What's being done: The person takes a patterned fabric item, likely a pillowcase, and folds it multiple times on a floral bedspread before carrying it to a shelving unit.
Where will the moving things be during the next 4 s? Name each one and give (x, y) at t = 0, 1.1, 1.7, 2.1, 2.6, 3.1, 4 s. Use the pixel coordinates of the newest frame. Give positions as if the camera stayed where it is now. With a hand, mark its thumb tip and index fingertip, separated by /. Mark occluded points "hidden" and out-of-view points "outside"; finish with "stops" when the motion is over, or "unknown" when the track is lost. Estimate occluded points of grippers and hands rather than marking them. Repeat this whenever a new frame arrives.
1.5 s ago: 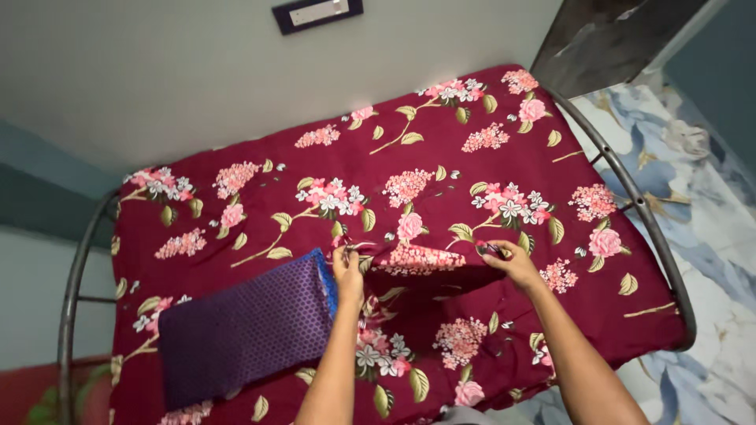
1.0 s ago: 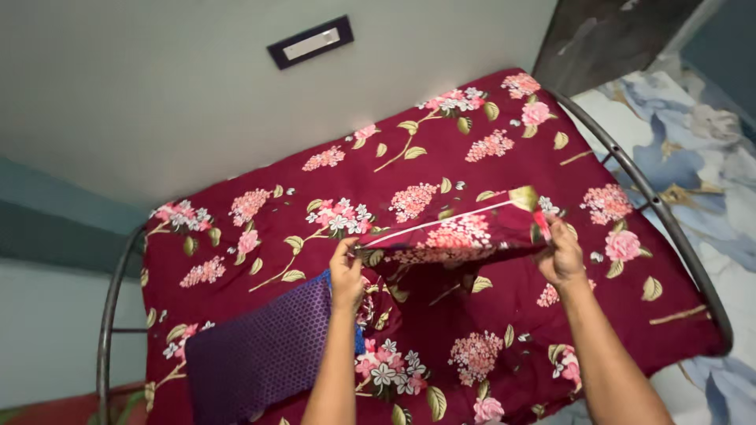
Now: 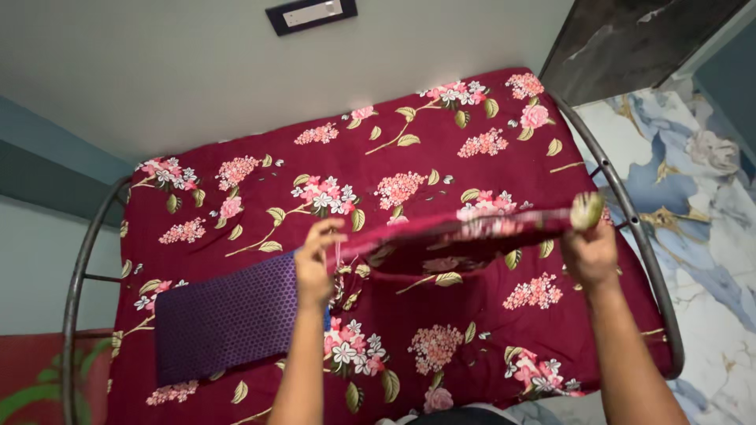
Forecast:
maroon floral pillowcase: (455, 246) (428, 200) (436, 218) (433, 271) (437, 300) (433, 259) (429, 252)
left hand: (332, 245)/(345, 243) (343, 186)/(347, 174) (353, 263)/(362, 265) (388, 332)/(391, 331) (391, 373)/(393, 376) (381, 295)/(379, 281) (372, 221)/(370, 219)
right hand: (557, 230)/(548, 214) (529, 160)/(529, 159) (541, 266)/(522, 254) (504, 331)/(497, 324) (508, 357)/(509, 364) (498, 272)/(496, 262) (479, 210)/(480, 209)

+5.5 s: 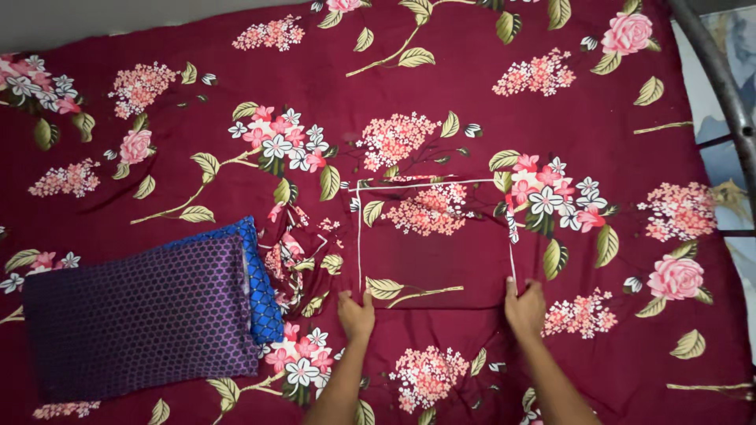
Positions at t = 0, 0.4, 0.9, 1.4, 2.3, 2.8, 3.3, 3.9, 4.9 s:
maroon floral pillowcase: (435, 244) (438, 264) (441, 285) (440, 283) (444, 283) (441, 255) (436, 283) (436, 285) (439, 280)
left hand: (368, 289)/(349, 290) (364, 317)/(361, 319) (398, 324)/(381, 311) (416, 278)/(387, 226) (360, 234)/(365, 226) (353, 217)/(357, 216) (359, 307)/(366, 305) (398, 315)/(388, 285) (414, 283)/(385, 248)
right hand: (511, 276)/(530, 278) (517, 306)/(518, 310) (504, 317)/(519, 305) (464, 252)/(477, 224) (505, 228)/(506, 213) (524, 205)/(520, 201) (524, 318)/(517, 309) (474, 327)/(476, 296) (469, 276)/(490, 250)

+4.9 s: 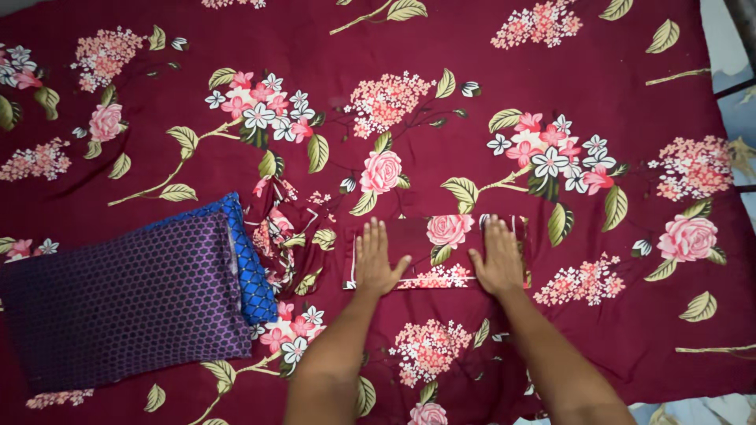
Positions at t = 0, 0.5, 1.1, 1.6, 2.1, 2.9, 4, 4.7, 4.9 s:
maroon floral pillowcase: (437, 251) (439, 253) (434, 253) (436, 255) (437, 258) (438, 256) (443, 255) (387, 262) (388, 261)
left hand: (411, 256)/(378, 221) (390, 253)/(356, 225) (354, 241)/(338, 238) (354, 229)/(348, 230) (363, 244)/(342, 233) (362, 279)/(354, 286) (460, 257)/(435, 223) (358, 251)/(360, 251) (357, 252)/(359, 250)
right hand: (469, 247)/(490, 218) (499, 250)/(520, 220) (518, 220)/(529, 218) (516, 215)/(518, 222) (517, 232)/(534, 230) (516, 268)/(523, 283) (496, 266)/(513, 246) (419, 292)/(423, 265) (417, 302)/(430, 256)

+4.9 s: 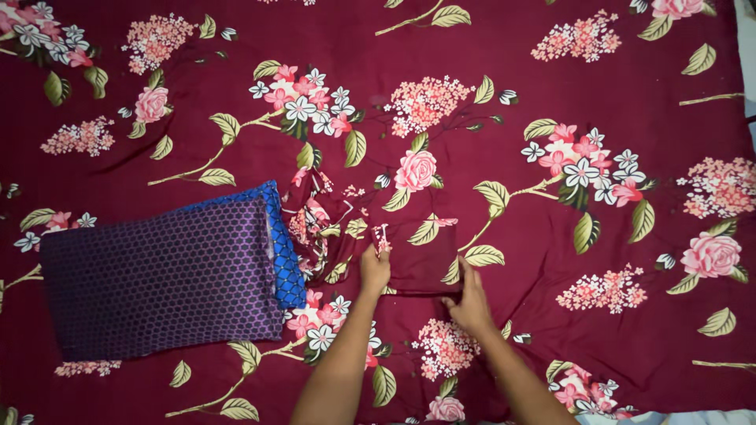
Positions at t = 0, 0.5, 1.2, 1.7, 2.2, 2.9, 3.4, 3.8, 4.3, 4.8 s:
maroon floral pillowcase: (418, 256) (420, 255) (420, 252) (421, 249) (421, 254) (500, 206) (563, 198) (552, 209) (558, 203) (558, 203)
left hand: (387, 246)/(388, 244) (389, 243)/(386, 241) (429, 255)/(415, 224) (423, 256)/(394, 214) (392, 256)/(375, 253) (469, 211)/(448, 195) (539, 210)/(526, 186) (548, 221)/(531, 187) (421, 229)/(407, 207) (327, 255)/(324, 252)
right hand: (446, 298)/(462, 254) (456, 294)/(458, 281) (409, 257)/(417, 226) (425, 251)/(448, 218) (446, 258)/(465, 246) (540, 207)/(556, 195) (576, 203)/(598, 183) (544, 216)/(569, 189) (481, 217)/(499, 187) (348, 266)/(327, 248)

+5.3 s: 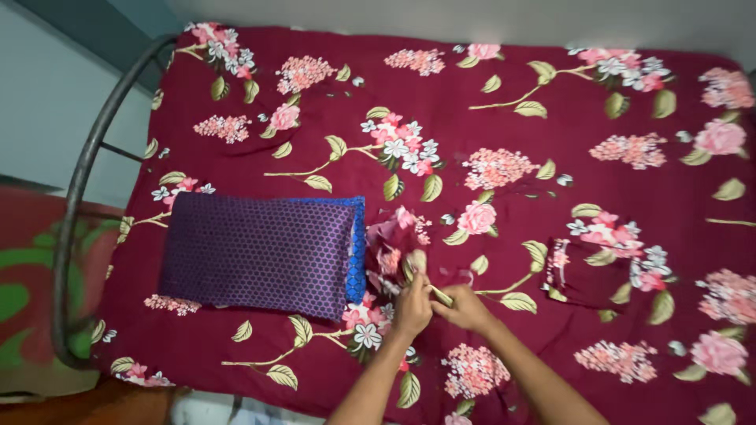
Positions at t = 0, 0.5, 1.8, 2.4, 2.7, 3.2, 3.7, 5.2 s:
maroon floral pillowcase: (399, 250) (473, 283) (483, 319) (501, 371) (509, 345) (503, 294) (519, 294) (581, 399)
left hand: (428, 283)/(427, 280) (404, 243)/(406, 236) (375, 275)/(370, 274) (516, 325)/(519, 311) (471, 347)/(455, 319) (427, 262)/(448, 261) (422, 309)/(427, 301) (502, 326)/(515, 317)
right hand: (432, 306)/(437, 304) (516, 303)/(522, 283) (598, 344)/(601, 344) (517, 342)/(518, 303) (568, 323)/(562, 323) (582, 404)/(564, 373) (611, 347)/(637, 318) outside/(670, 410)

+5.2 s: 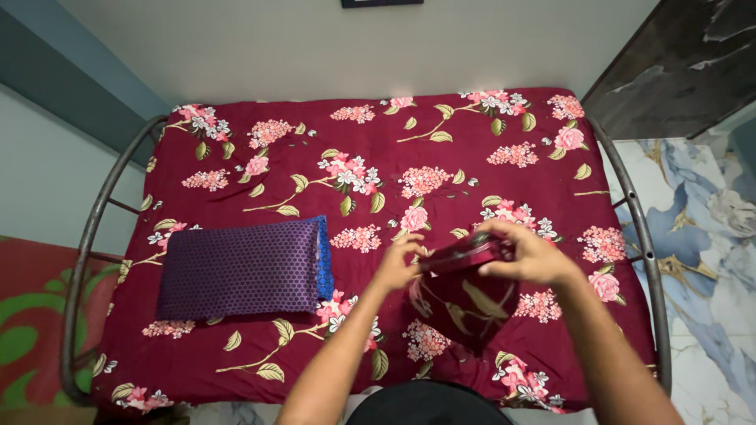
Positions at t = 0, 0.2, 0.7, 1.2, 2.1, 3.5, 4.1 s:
maroon floral pillowcase: (467, 289) (470, 279) (457, 259) (440, 200) (430, 264) (454, 140) (424, 254)
left hand: (419, 262)/(425, 252) (405, 241)/(404, 234) (351, 220)/(364, 215) (341, 140)/(358, 132) (353, 309)/(358, 305) (315, 140)/(321, 138) (358, 313)/(358, 313)
right hand: (483, 271)/(475, 247) (511, 243)/(508, 216) (567, 227)/(555, 212) (551, 156)/(548, 152) (516, 326)/(497, 313) (598, 153)/(587, 135) (499, 326)/(493, 313)

